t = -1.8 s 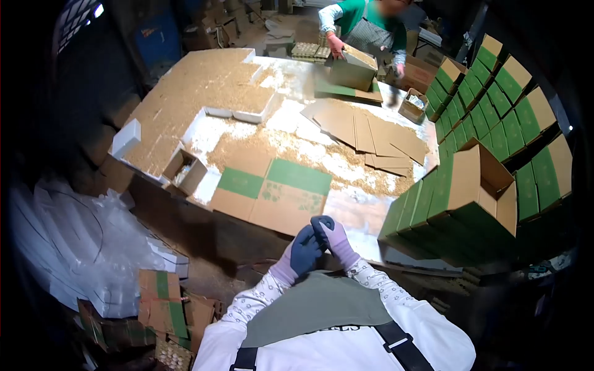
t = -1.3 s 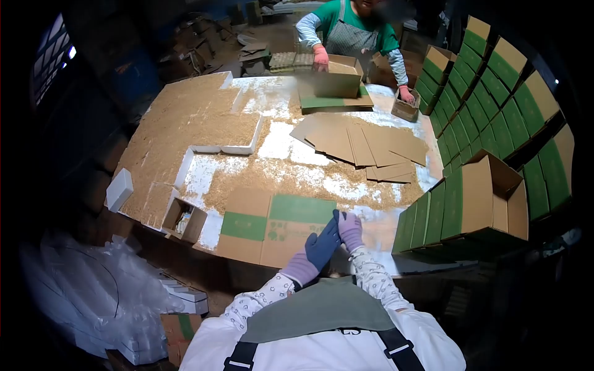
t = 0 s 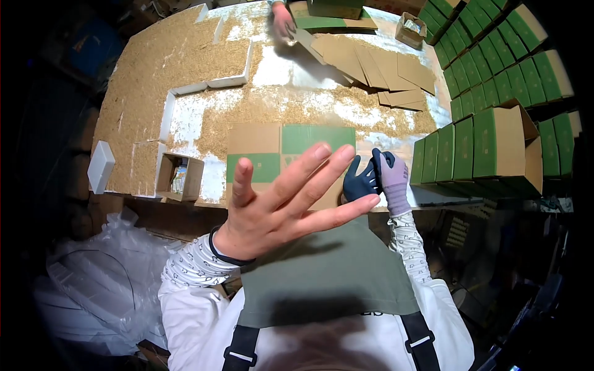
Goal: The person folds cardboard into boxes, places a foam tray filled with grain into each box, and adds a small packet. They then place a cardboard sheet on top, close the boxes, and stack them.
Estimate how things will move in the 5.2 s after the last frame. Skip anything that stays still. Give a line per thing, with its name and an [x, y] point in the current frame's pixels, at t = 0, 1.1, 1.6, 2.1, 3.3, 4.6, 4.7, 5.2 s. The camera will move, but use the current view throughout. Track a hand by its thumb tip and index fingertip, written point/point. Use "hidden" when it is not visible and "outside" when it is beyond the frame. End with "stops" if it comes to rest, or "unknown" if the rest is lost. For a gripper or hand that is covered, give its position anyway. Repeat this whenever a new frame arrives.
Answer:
left hand: [316, 177]/[371, 192] [319, 189]/[327, 183] [303, 213]/[320, 198] [228, 190]/[258, 145] [303, 195]/[301, 191] [254, 146]/[260, 145] [248, 142]/[255, 132] [273, 124]/[285, 116]
right hand: [376, 152]/[378, 163] [360, 155]/[363, 162] [355, 157]/[357, 166] [348, 161]/[349, 168] [306, 199]/[312, 186] [288, 192]/[289, 183] [284, 186]/[285, 175] [280, 192]/[279, 185]

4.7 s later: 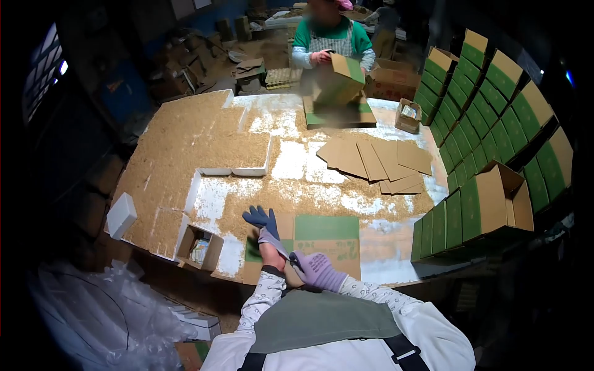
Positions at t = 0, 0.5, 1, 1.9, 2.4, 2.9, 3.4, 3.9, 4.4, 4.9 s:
green and brown cardboard box: [304, 243] [304, 243] [304, 243] [304, 243] [304, 243] [304, 243] [304, 243] [291, 249] [297, 246] [297, 246]
left hand: [268, 228]/[274, 220] [289, 215]/[299, 209] [266, 202]/[272, 188] [254, 196]/[254, 196] [293, 193]/[288, 190] [235, 189]/[261, 168] [231, 206]/[243, 185] [266, 257]/[259, 234] [279, 287]/[276, 259] [279, 287]/[277, 259]
right hand: [296, 265]/[297, 257] [293, 269]/[292, 264] [281, 254]/[285, 254] [272, 256]/[276, 244] [265, 247]/[271, 242] [288, 241]/[291, 231] [275, 278]/[276, 268] [330, 265]/[343, 246] [345, 262]/[348, 263] [345, 264]/[348, 262]

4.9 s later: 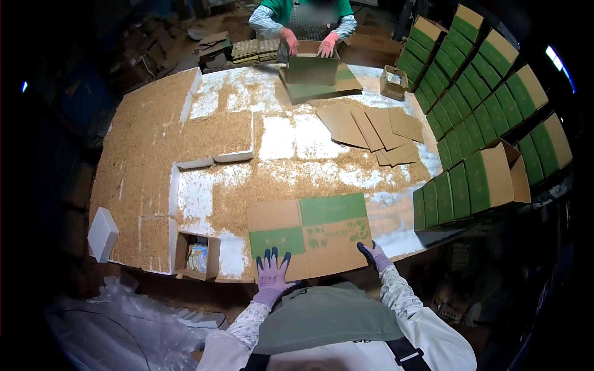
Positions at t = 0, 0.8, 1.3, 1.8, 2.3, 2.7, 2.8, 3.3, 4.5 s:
green and brown cardboard box: [309, 237] [324, 232] [344, 229] [354, 232] [345, 230] [327, 222] [330, 226] [323, 222] [257, 222]
left hand: [297, 283]/[289, 254] [293, 276]/[292, 256] [288, 241]/[276, 239] [324, 219]/[343, 197] [350, 269]/[352, 231] [334, 271]/[334, 265] [319, 245]/[310, 226] [301, 224]/[282, 205] [150, 262]/[143, 270]
right hand: [359, 245]/[359, 242] [389, 224]/[378, 229] [366, 196]/[377, 201] [386, 252]/[374, 238] [377, 224]/[378, 212] [352, 254]/[357, 245] [356, 255]/[356, 243] [356, 239]/[356, 236] [317, 212]/[322, 196]

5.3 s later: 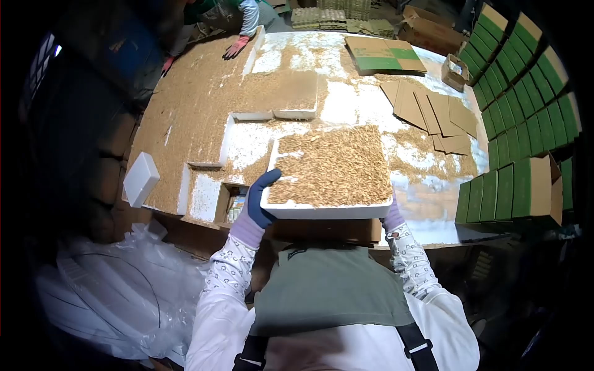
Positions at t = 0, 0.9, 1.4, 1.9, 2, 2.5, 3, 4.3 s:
green and brown cardboard box: [325, 231] [331, 174] [316, 185] [315, 188] [315, 188] [315, 189] [319, 186] [322, 184]
foam tray of grain: [329, 172] [338, 178] [316, 184] [316, 187] [316, 187] [315, 189] [320, 186] [323, 186]
pile of cardboard sheets: [422, 111] [422, 111] [423, 111] [378, 122] [367, 116] stops
brown cardboard sheet: [462, 117] [462, 117] [462, 117] [462, 117] [462, 117] [459, 119] [416, 124] [444, 117]
left hand: [269, 177]/[280, 168] [298, 193]/[282, 186] [306, 196]/[295, 188] [312, 194]/[300, 185] [311, 193]/[299, 184] [311, 193]/[298, 186] [313, 193]/[301, 185] [310, 192]/[298, 182]
right hand: [379, 172]/[371, 168] [376, 175]/[376, 165] [438, 127]/[450, 120] [392, 141]/[396, 130] [394, 130]/[399, 119] [448, 123]/[456, 120] [431, 135]/[437, 113] [466, 128]/[467, 119]

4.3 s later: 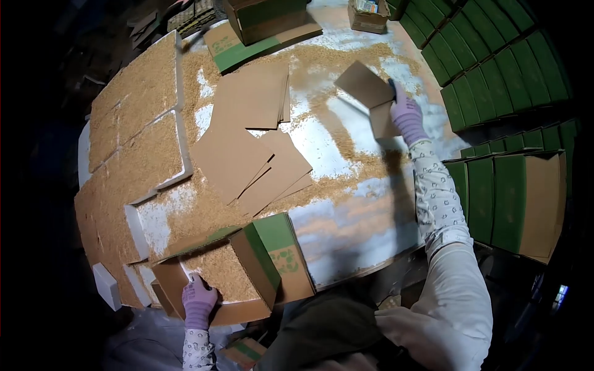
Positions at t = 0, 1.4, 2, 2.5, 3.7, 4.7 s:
green and brown cardboard box: [218, 275] [219, 273] [219, 273] [210, 277] [542, 185] [528, 209]
brown cardboard sheet: [366, 85] [361, 158] [269, 245] [202, 293] [539, 195] [535, 197]
left hand: [210, 289]/[196, 280] [163, 315]/[158, 306] [156, 303]/[156, 298] [176, 286]/[169, 272] [534, 214]/[518, 168] [525, 203]/[520, 166]
right hand: [402, 100]/[401, 83] [386, 155]/[391, 136] [295, 293]/[328, 272] [233, 294]/[221, 285] [549, 212]/[549, 200] [488, 213]/[487, 203]

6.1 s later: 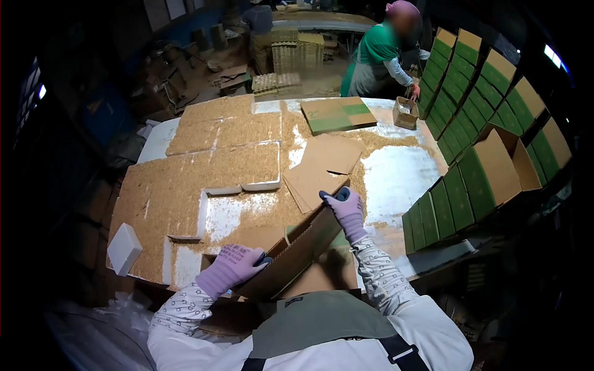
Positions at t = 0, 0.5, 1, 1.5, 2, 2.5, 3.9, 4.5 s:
green and brown cardboard box: [292, 250] [284, 255] [283, 252] [279, 236] [303, 245] [314, 257] [294, 248] [304, 250]
foam tray of grain: [186, 213] [186, 213] [186, 213] [186, 213] [186, 213] [185, 210] [295, 250] [299, 251]
brown cardboard sheet: hidden hidden hidden hidden hidden hidden [316, 189] [327, 177]
left hand: [263, 264]/[253, 259] [293, 268]/[296, 260] [270, 237]/[261, 212] [262, 264]/[259, 250] [233, 231]/[214, 214] [177, 219]/[167, 230] [269, 252]/[259, 246] [222, 282]/[218, 281]
right hand: [334, 195]/[346, 202] [318, 248]/[318, 235] [338, 271]/[323, 254] [313, 261]/[313, 247] [324, 243]/[333, 224] [327, 242]/[334, 234] [323, 192]/[335, 184] [342, 184]/[343, 181]

